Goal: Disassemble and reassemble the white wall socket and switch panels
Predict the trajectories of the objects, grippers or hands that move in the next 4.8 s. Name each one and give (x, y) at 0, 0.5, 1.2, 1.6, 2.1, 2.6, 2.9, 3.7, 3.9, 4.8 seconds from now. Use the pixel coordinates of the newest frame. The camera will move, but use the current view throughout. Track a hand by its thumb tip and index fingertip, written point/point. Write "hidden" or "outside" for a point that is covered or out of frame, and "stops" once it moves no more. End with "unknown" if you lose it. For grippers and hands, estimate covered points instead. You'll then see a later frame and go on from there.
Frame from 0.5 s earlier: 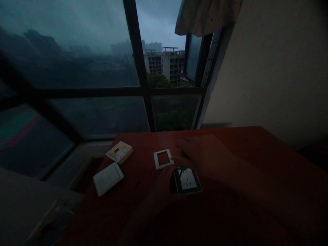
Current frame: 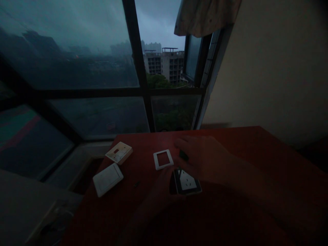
right hand: (179, 157)/(180, 152) (182, 161)/(179, 158) (184, 163)/(177, 159) (178, 161)/(184, 155) (183, 166)/(179, 160) (174, 159)/(186, 154) (188, 167)/(179, 158) (181, 159)/(182, 154) (183, 164)/(178, 156) (182, 165)/(180, 159)

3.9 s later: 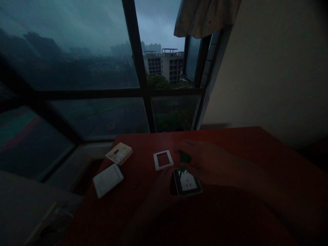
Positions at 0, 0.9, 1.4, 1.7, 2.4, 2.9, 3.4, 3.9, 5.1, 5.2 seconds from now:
green-handled screwdriver: (183, 161) (183, 162) (193, 153) (199, 157) (197, 159) (198, 159) (198, 159) (198, 160) (195, 171) (196, 171)
white square socket cover frame: (163, 160) (163, 160) (163, 160) (163, 160) (164, 158) (187, 173) (187, 176) stops
left hand: (184, 200)/(178, 168) (184, 200)/(178, 168) (183, 201)/(178, 168) (172, 179)/(171, 165) (159, 167)/(164, 164) (178, 185)/(185, 183) (180, 192)/(187, 188) (181, 193)/(188, 190) (181, 194)/(171, 168) (180, 194)/(172, 168)
right hand: (183, 165)/(178, 156) (182, 166)/(180, 160) (194, 151)/(193, 146) (206, 157)/(202, 158) (198, 166)/(196, 166) (198, 166)/(197, 166) (198, 167)/(197, 167) (197, 167)/(196, 167) (194, 179)/(192, 174) (195, 177)/(193, 173)

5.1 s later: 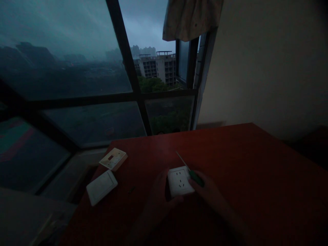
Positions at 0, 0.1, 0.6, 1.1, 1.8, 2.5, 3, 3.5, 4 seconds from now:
green-handled screwdriver: (191, 172) (191, 172) (218, 161) (212, 162) (202, 168) (201, 169) (201, 169) (198, 170) (197, 171)
white wall socket: (181, 181) (181, 181) (200, 160) (212, 154) stops
white square socket cover frame: (181, 180) (181, 180) (200, 159) (212, 153) stops
cream plastic mounting box: (113, 159) (113, 159) (113, 159) (113, 159) (113, 159) (116, 160) (131, 156) (177, 173) (175, 174)
left hand: (178, 196)/(167, 170) (177, 197)/(168, 171) (201, 171)/(195, 152) (208, 165)/(202, 146) (120, 182)/(116, 167) (119, 163)/(113, 155) (134, 162)/(130, 150) (182, 191)/(175, 166) (144, 187)/(146, 176)
right hand: (190, 180)/(188, 175) (191, 178)/(189, 174) (214, 165)/(212, 169) (209, 166)/(207, 166) (200, 173)/(199, 171) (200, 174)/(199, 171) (199, 174)/(199, 171) (197, 175)/(196, 173) (196, 176)/(195, 172)

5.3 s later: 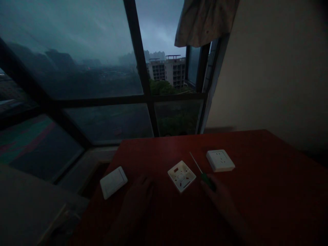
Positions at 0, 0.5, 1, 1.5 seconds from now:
green-handled screwdriver: (203, 176) (203, 176) (202, 175) (194, 168)
wall switch body: (114, 182) (114, 181) (116, 181) (121, 180)
white square switch cover frame: (114, 182) (114, 181) (116, 181) (121, 180)
left hand: (148, 185)/(153, 180) (120, 185)/(114, 166) (120, 185)/(118, 165) (126, 183)/(123, 164)
right hand: (203, 181)/(202, 178) (203, 181)/(202, 178) (202, 180)/(201, 178) (193, 173)/(194, 172)

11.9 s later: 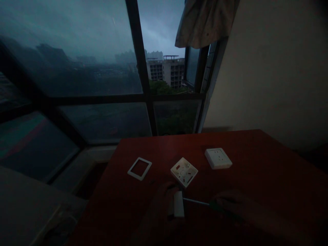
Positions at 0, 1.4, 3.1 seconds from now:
green-handled screwdriver: (212, 205) (204, 207) (210, 202)
white switch rocker cap: (179, 204) (164, 167) (164, 167)
left hand: (178, 222)/(179, 189) (166, 215)/(169, 184) (168, 166)/(172, 159)
right hand: (217, 199)/(213, 206) (214, 213)/(206, 209) (219, 203)/(211, 203)

